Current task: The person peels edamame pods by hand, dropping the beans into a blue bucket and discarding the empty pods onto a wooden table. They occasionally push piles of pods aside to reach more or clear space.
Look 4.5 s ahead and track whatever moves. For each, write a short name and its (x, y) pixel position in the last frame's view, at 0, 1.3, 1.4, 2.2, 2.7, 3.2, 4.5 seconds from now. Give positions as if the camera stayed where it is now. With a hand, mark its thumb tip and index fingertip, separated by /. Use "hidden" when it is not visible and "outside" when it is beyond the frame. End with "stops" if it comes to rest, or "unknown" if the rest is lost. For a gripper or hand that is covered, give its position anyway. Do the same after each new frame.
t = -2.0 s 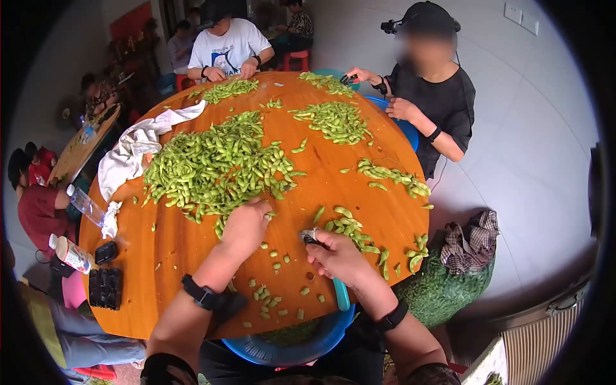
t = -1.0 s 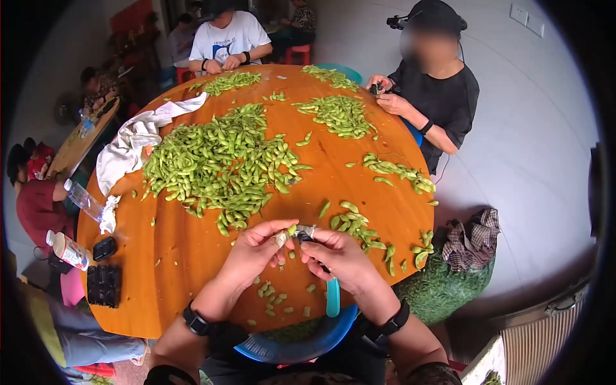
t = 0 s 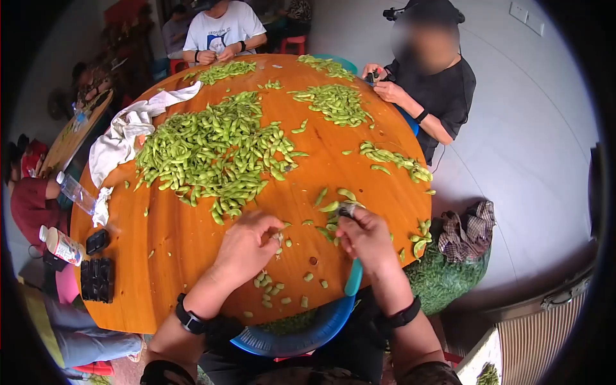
teal-handled peeling tool: (354, 254) (331, 276) (331, 275) (334, 277) (333, 275) (328, 276) (329, 279)
left hand: (276, 241)/(282, 234) (291, 241)/(297, 229) (292, 240)/(297, 228) (291, 242)/(297, 228) (290, 236)/(297, 226) (288, 236)/(295, 227) (287, 244)/(300, 227)
right hand: (342, 219)/(337, 220) (304, 246)/(301, 249) (306, 244)/(303, 247) (306, 250)/(300, 251) (306, 246)/(301, 248) (303, 248)/(296, 244) (305, 252)/(299, 250)

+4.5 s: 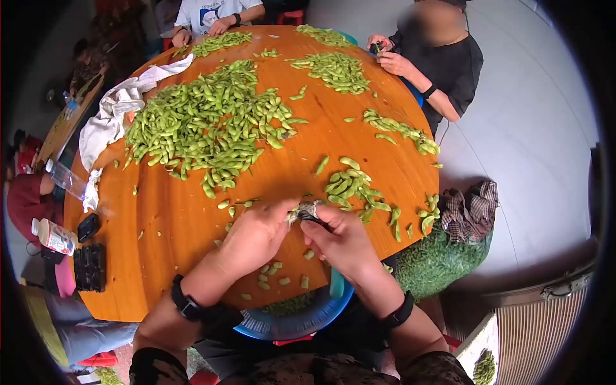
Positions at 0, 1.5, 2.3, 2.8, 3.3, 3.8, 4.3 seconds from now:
teal-handled peeling tool: (333, 258) (314, 287) (345, 256) (345, 255) (346, 256) (332, 247) (323, 248)
green edamame pod: hidden hidden hidden hidden (205, 182) (286, 205) (279, 206)
left hand: (285, 218)/(299, 198) (236, 222)/(238, 199) (258, 236)/(258, 226) (315, 208)/(318, 193) (200, 199)/(205, 191) (275, 225)/(288, 197) (273, 222)/(281, 197)
right hand: (305, 227)/(298, 224) (300, 280)/(292, 266) (328, 243)/(320, 237) (328, 244)/(320, 238) (331, 246)/(319, 238) (304, 231)/(298, 229) (292, 224)/(285, 211)

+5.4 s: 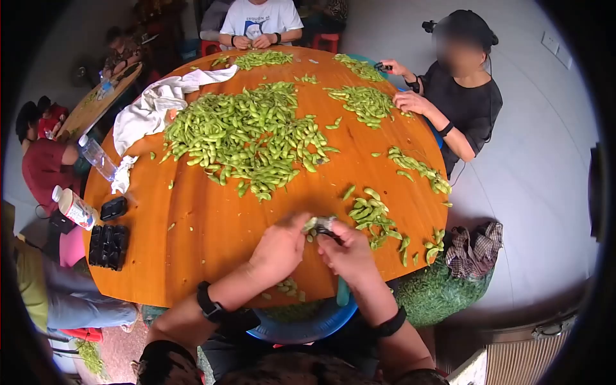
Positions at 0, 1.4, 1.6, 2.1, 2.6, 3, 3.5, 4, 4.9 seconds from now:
teal-handled peeling tool: (340, 266) (357, 265) (355, 267) (353, 271) (347, 270) (348, 277) (400, 253) (351, 265) (338, 266)
green edamame pod: hidden (317, 228) (315, 230) (314, 229) (310, 225) (321, 223) (336, 239) hidden hidden
green edamame pod: hidden hidden hidden hidden hidden hidden (265, 178) (317, 221) (310, 219)
left hand: (298, 233)/(307, 220) (303, 240)/(330, 215) (302, 241)/(329, 217) (311, 238)/(328, 217) (308, 232)/(324, 213) (318, 237)/(330, 214) (262, 182)/(267, 175) (306, 230)/(323, 213) (297, 227)/(315, 215)
right hand: (321, 241)/(316, 232) (334, 240)/(328, 243) (332, 239)/(326, 239) (332, 238)/(327, 238) (327, 237)/(320, 237) (330, 244)/(323, 239) (390, 233)/(385, 226) (330, 234)/(325, 239) (322, 231)/(316, 228)

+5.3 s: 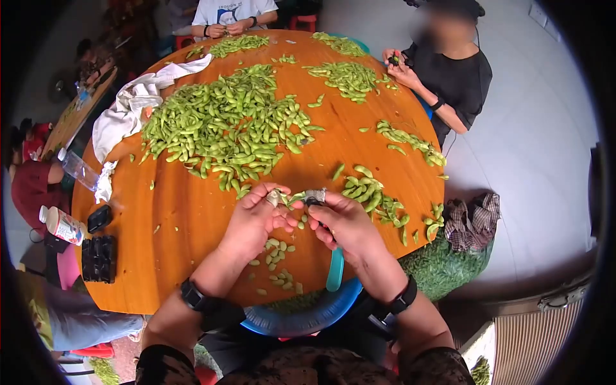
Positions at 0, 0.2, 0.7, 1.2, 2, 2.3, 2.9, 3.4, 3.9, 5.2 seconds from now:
teal-handled peeling tool: (335, 247) (339, 245) (329, 250) (338, 246) (358, 224) (360, 221) (338, 243) (335, 245) (335, 244) (379, 240)
green edamame pod: (292, 199) (303, 196) (288, 202) (304, 207) (330, 225) (330, 225) hidden hidden hidden hidden
green edamame pod: hidden hidden hidden hidden hidden (277, 149) (299, 197) (301, 198) (299, 198) (330, 224)
left hand: (277, 198)/(287, 189) (266, 192)/(276, 184) (277, 198)/(286, 191) (294, 212)/(299, 208) (281, 166)/(277, 159) (273, 162)/(276, 153) (289, 209)/(305, 184) (291, 209)/(307, 192) (294, 202)/(301, 193) (310, 217)/(326, 206)
right hand: (312, 209)/(302, 206) (320, 207)/(313, 203) (295, 216)/(294, 208) (311, 215)/(317, 219) (346, 220)/(345, 202) (344, 209)/(343, 197) (312, 214)/(305, 212) (313, 211)/(307, 210) (310, 212)/(301, 206) (362, 223)/(357, 211)

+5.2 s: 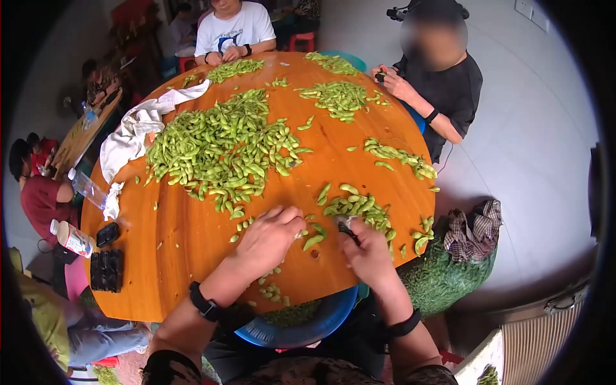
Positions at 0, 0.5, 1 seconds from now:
teal-handled peeling tool: (360, 255) (334, 277) (323, 273)
right hand: (343, 240)/(338, 228) (314, 250)/(313, 258) (308, 242)/(303, 242)

